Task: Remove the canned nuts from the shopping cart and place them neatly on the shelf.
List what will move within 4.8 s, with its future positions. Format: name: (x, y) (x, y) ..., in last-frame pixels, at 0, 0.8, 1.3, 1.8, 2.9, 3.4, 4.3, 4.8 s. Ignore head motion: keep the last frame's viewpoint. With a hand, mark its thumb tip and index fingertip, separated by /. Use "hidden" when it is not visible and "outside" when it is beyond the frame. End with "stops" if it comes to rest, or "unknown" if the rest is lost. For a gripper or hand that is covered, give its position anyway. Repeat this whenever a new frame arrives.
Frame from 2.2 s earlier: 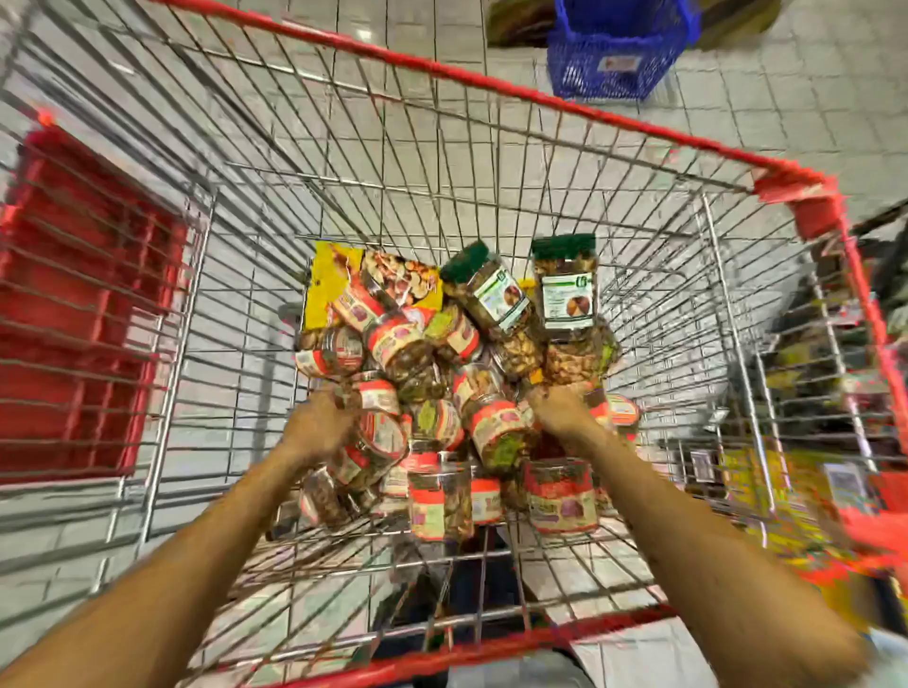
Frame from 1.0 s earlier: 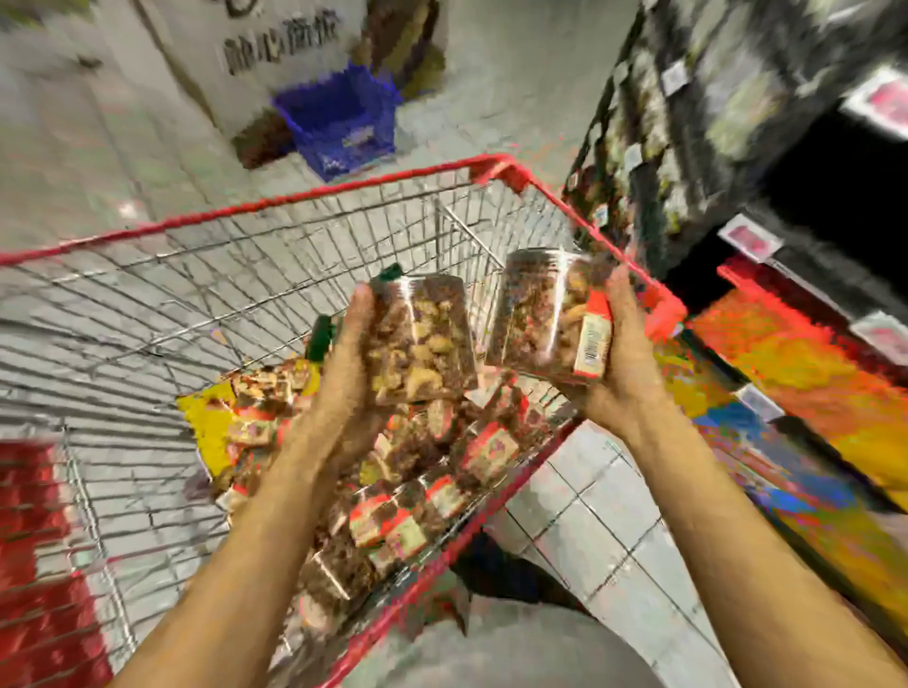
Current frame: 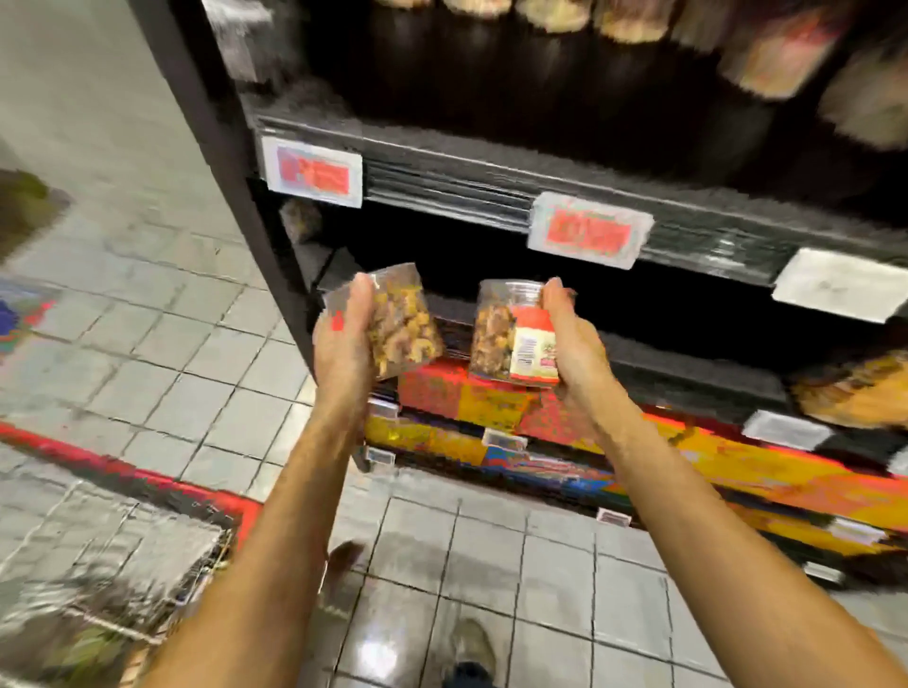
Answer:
clear cashew jar with red and yellow label: (390, 323) (375, 258) (375, 269) (375, 283) (364, 284) (366, 280) stops
clear cashew jar with red and yellow label: (519, 333) (467, 284) (407, 267) (381, 223) (357, 225) stops
left hand: (364, 275)/(386, 295) (394, 268)/(333, 251) (350, 249)/(389, 229) (312, 192)/(325, 187) (309, 231)/(353, 224) (306, 241)/(332, 225) (310, 235)/(336, 220) (321, 234)/(353, 238)
right hand: (540, 280)/(514, 316) (479, 256)/(473, 265) (484, 254)/(450, 242) (414, 238)/(403, 208) (389, 256)/(371, 250) (396, 242)/(376, 250) (405, 248)/(384, 255) (397, 251)/(387, 270)

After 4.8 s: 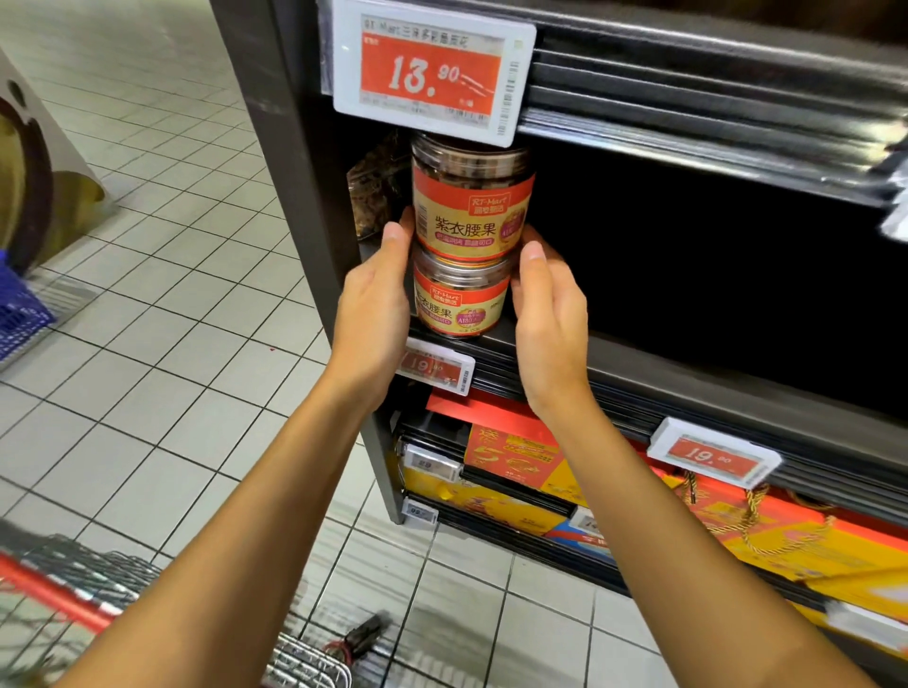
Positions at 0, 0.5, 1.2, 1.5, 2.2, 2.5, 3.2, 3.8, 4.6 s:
clear cashew jar with red and yellow label: (461, 294) (446, 284) stops
clear cashew jar with red and yellow label: hidden hidden hidden hidden hidden hidden (612, 347) (603, 307) (591, 330)
clear cashew jar with red and yellow label: hidden hidden outside outside hidden hidden (794, 367) (757, 364) (618, 236)
left hand: (403, 217)/(456, 226) outside unknown
right hand: (518, 252)/(503, 280) outside outside outside unknown

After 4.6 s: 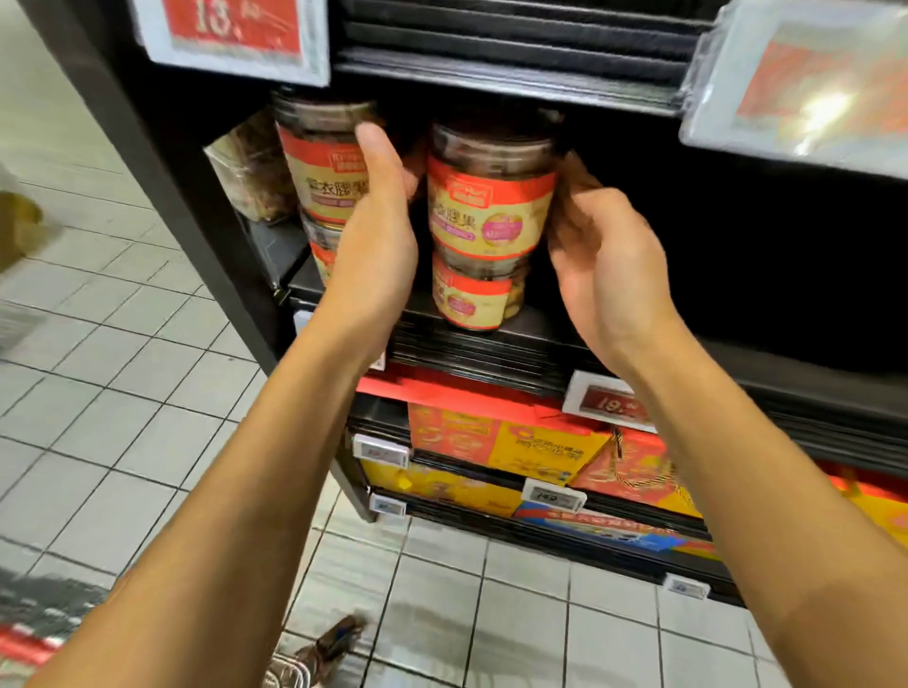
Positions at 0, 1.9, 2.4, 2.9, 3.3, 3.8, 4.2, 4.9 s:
clear cashew jar with red and yellow label: (490, 192) hidden hidden hidden hidden hidden (452, 172) (452, 172)
clear cashew jar with red and yellow label: outside outside outside outside outside hidden hidden (590, 492)

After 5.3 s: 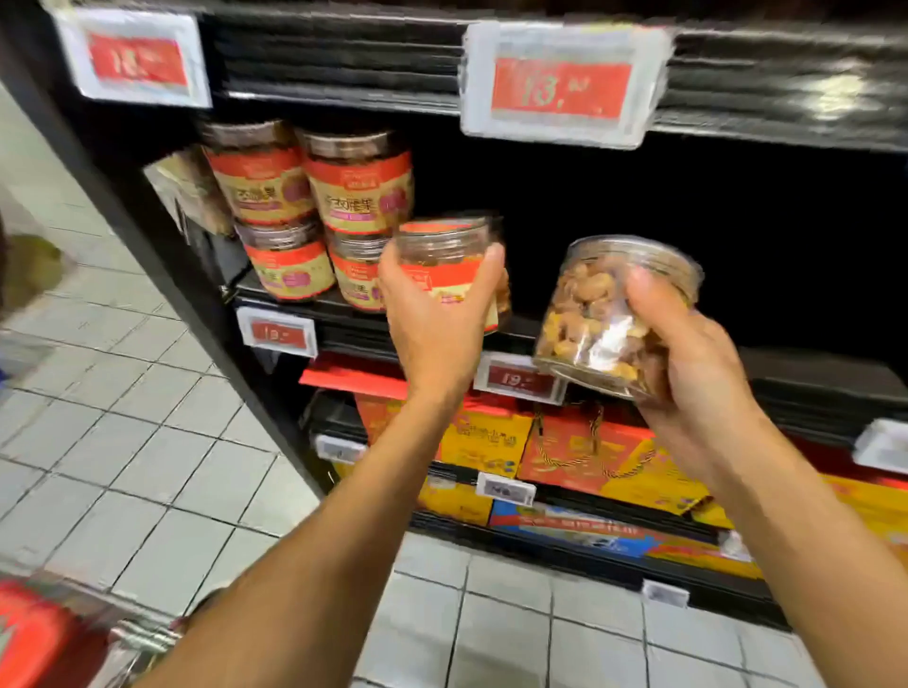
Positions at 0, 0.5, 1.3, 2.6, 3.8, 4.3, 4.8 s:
clear cashew jar with red and yellow label: (451, 272) (475, 263) (469, 293) (463, 280) hidden hidden hidden
clear cashew jar with red and yellow label: (616, 315) (611, 315) (482, 200) (474, 191) stops
left hand: (494, 248)/(411, 239) (506, 273)/(418, 249) (402, 133)/(454, 156) (401, 232)/(431, 234) unknown
right hand: (620, 289)/(598, 290) (631, 289)/(596, 276) (550, 238)/(526, 209) (544, 235)/(508, 241) unknown

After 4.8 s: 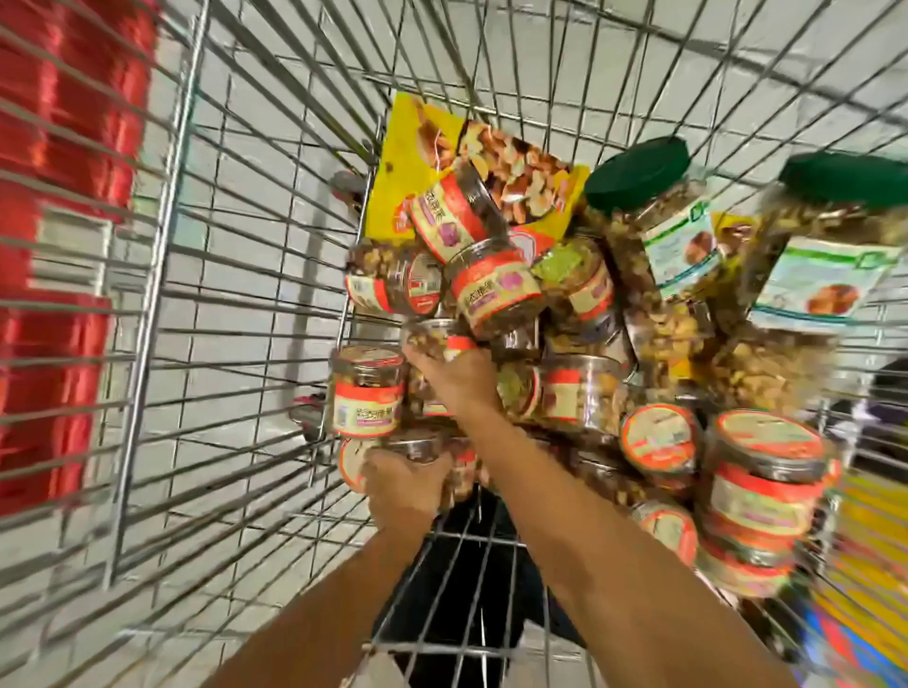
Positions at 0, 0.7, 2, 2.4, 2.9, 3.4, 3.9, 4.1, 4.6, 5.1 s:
clear cashew jar with red and yellow label: (411, 457) outside outside outside outside outside outside outside outside outside
clear cashew jar with red and yellow label: (437, 355) hidden hidden hidden outside outside outside outside outside hidden
left hand: (435, 443)/(400, 446) outside unknown

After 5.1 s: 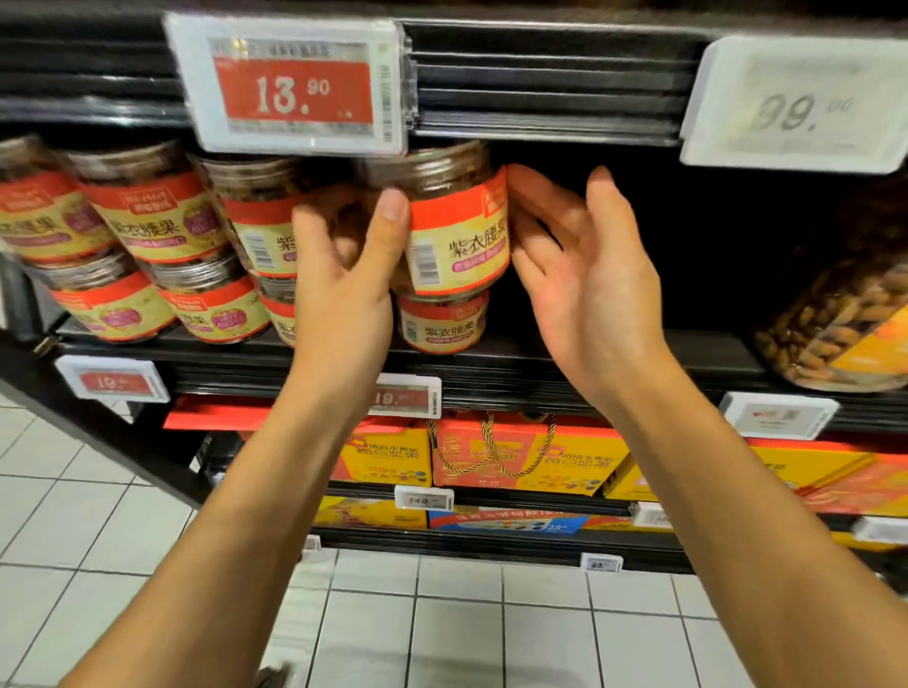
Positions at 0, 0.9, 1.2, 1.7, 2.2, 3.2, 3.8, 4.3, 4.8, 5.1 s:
clear cashew jar with red and yellow label: (443, 318) (427, 313) (418, 315) (416, 307) stops
clear cashew jar with red and yellow label: (443, 220) (418, 220) stops
left hand: (392, 200)/(380, 204) (373, 289)/(372, 256) (359, 283)/(350, 258) (182, 555)/(232, 537) unknown
right hand: (577, 183)/(504, 181) (498, 256)/(465, 247) (496, 263)/(465, 253) (388, 408)/(336, 434) unknown

